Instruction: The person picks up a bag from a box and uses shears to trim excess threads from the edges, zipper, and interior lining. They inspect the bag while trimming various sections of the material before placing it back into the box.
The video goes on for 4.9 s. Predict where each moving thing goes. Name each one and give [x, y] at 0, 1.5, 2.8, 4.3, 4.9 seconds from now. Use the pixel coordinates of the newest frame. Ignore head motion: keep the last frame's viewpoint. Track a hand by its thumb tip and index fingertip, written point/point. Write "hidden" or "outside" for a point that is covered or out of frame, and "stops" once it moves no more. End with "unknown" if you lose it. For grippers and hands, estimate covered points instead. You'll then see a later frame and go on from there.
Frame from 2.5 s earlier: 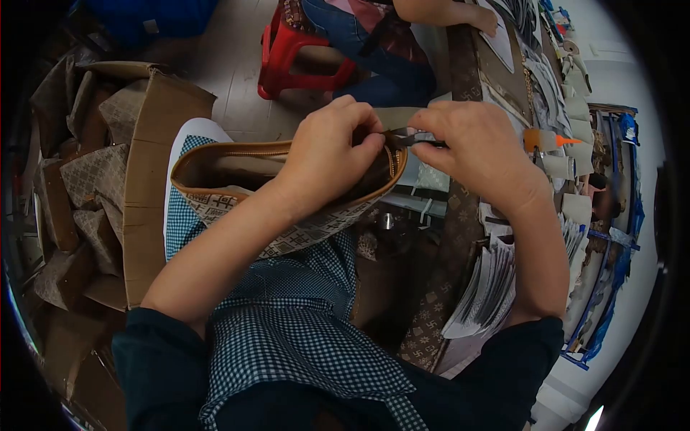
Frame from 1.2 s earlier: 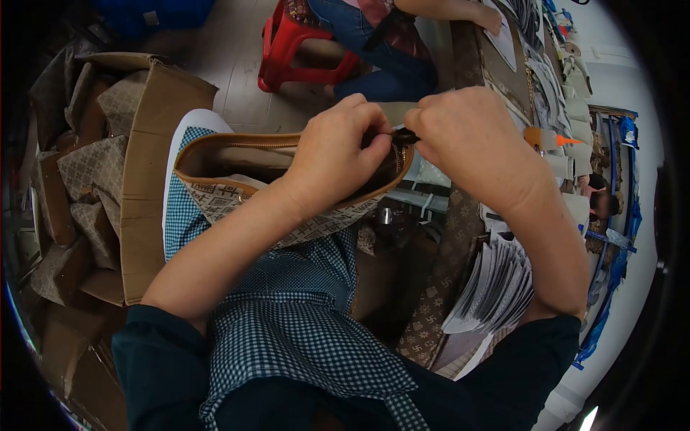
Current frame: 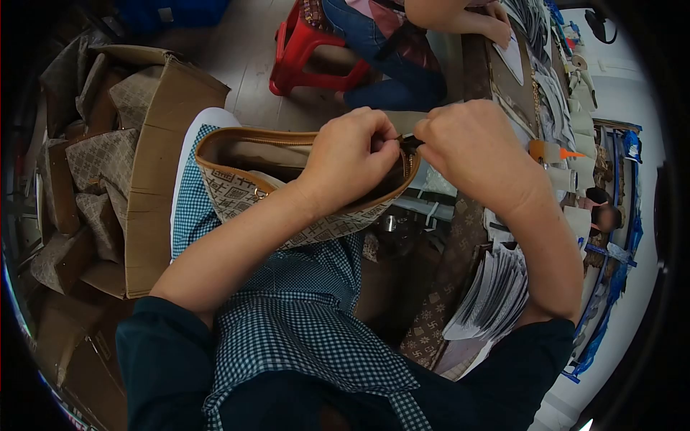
beige patterned bag with tan trim: [296, 189] [324, 206] [314, 206] [288, 193] [289, 192]
small black thread snips: [410, 140] [432, 170] [432, 145] [416, 168] [417, 172]
left hand: [392, 144]/[385, 139] [400, 141]/[396, 136] [391, 124]/[389, 114] [373, 216]/[387, 203] [379, 204]/[373, 198]
right hand: [431, 144]/[436, 140] [441, 174]/[441, 191] [439, 159]/[444, 169] [408, 181]/[401, 180] [407, 185]/[398, 184]

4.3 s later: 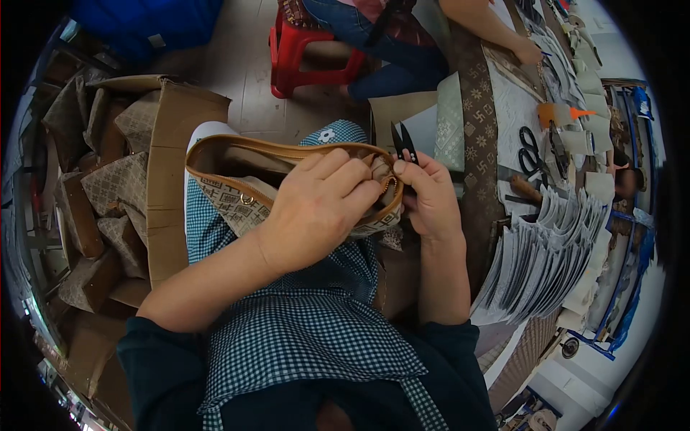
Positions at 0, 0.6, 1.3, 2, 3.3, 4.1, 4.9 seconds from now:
beige patterned bag with tan trim: [275, 189] [279, 188] [286, 186] [285, 189] [281, 190] [342, 174] [276, 185]
small black thread snips: [405, 145] [408, 150] [416, 154] [402, 172] [425, 161] [450, 190] [339, 174]
left hand: [363, 200]/[374, 185] [371, 188]/[366, 182] [380, 172]/[378, 177] [381, 177]/[379, 181] [367, 163]/[372, 147] [332, 192]/[348, 172] [291, 236]/[291, 212]
right hand: [399, 160]/[392, 160] [399, 164]/[390, 164] [416, 171]/[414, 167] [428, 189]/[429, 175] [405, 175]/[400, 178] [423, 178]/[413, 167] [329, 187]/[317, 173]

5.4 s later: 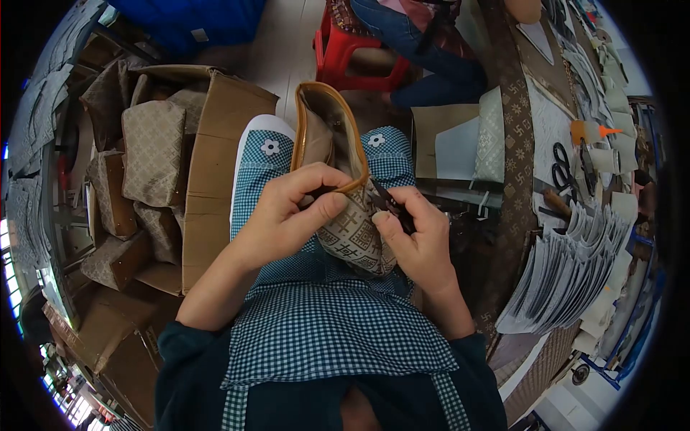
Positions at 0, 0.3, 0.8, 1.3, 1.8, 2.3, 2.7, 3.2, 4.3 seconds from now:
beige patterned bag with tan trim: [340, 178] [340, 173] [340, 171] [345, 165] [345, 147] [353, 154] [357, 162] [363, 169] outside
small black thread snips: [390, 203] [391, 199] [395, 204] [424, 201] [440, 210] [463, 249] [457, 249] [449, 248] hidden
left hand: [346, 202]/[351, 188] [351, 205]/[355, 191] [357, 209]/[363, 192] [374, 202]/[382, 184] [393, 223]/[401, 206] [405, 260]/[426, 250] [417, 265]/[426, 259] [414, 273]/[433, 265] unknown
right hand: [376, 217]/[384, 198] [380, 215]/[387, 200] [389, 219]/[388, 211] [421, 212]/[410, 218] [445, 218]/[436, 219] [457, 261]/[462, 247] [463, 260]/[476, 254] [456, 257]/[476, 257] [493, 185]/[477, 195]

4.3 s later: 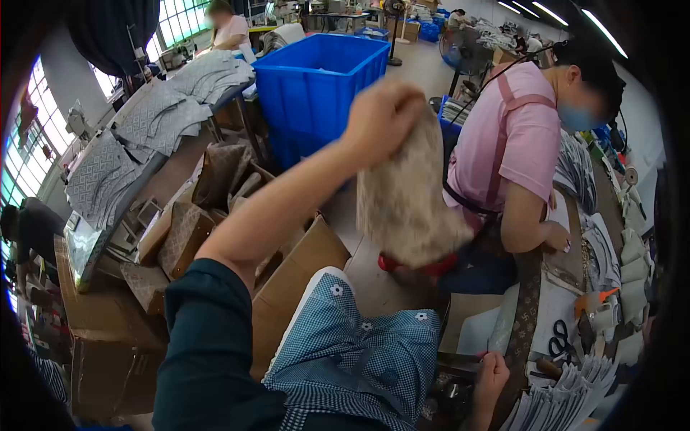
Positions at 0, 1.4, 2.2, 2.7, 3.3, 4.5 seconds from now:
beige patterned bag with tan trim: [246, 244] [246, 244] [245, 230] [384, 325] [388, 311] [381, 310]
small black thread snips: hidden hidden [404, 316] [447, 321] hidden [433, 287]
left hand: [417, 104]/[417, 94] [399, 379]/[433, 341] [257, 247]/[261, 237] [369, 362]/[386, 361] [432, 344]/[437, 330] [394, 343]/[399, 332]
right hand: [491, 353]/[480, 359] [386, 355]/[385, 355] [394, 318]/[392, 322] [435, 322]/[437, 311] [444, 317]/[443, 315] [426, 286]/[415, 290]

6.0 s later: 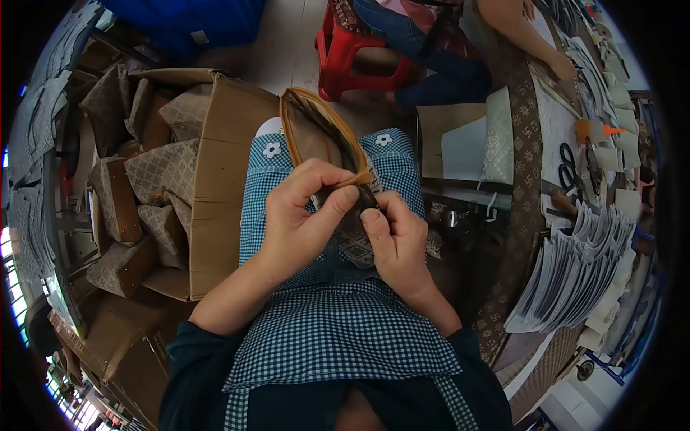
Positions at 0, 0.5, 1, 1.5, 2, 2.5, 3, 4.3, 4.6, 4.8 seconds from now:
small black thread snips: [369, 199] [369, 198] [382, 211] [405, 234] [430, 224] [426, 213] [422, 212] [443, 216] [449, 218] [453, 219]
left hand: [353, 194]/[349, 181] [353, 194]/[351, 180] [363, 207]/[361, 191] [379, 213]/[404, 200] [396, 197]/[399, 196] [393, 198]/[394, 194] [391, 192]/[393, 191] [397, 228]/[404, 218] [405, 233]/[412, 224] [411, 235]/[423, 224]
right hand: [363, 212]/[366, 212] [363, 212]/[367, 212] [378, 222]/[379, 222] [401, 245]/[397, 245] [428, 240]/[430, 241] [428, 230]/[436, 233] [425, 230]/[434, 235] [446, 228]/[463, 233] [457, 230]/[474, 231] [461, 231]/[477, 228]

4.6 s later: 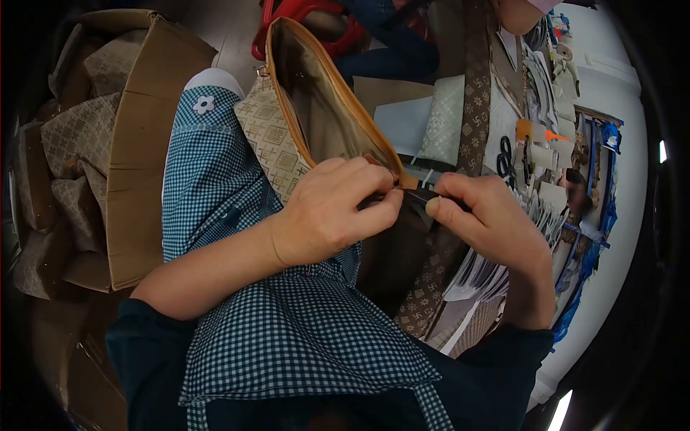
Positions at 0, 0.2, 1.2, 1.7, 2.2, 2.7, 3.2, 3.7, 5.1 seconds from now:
beige patterned bag with tan trim: [313, 124] [315, 122] [323, 130] [326, 129] [331, 131] [335, 132] [334, 130] [339, 131] [327, 125]
small black thread snips: [424, 195] [428, 196] [432, 206] [433, 209] [432, 210] [436, 203] [437, 204] [443, 195] [403, 204]
left hand: [378, 207]/[391, 200] [383, 210]/[401, 200] [390, 219]/[398, 216] [393, 221]/[411, 215] [394, 223]/[414, 218] [400, 225]/[408, 221] [397, 228]/[409, 221] [396, 221]/[417, 217] [373, 201]/[379, 192]
right hand: [435, 208]/[446, 209] [439, 209]/[449, 206] [442, 212]/[459, 220] [443, 215]/[457, 225] [448, 214]/[466, 218] [447, 208]/[464, 211] [449, 213]/[463, 214] [451, 204]/[465, 208] [402, 216]/[408, 209]

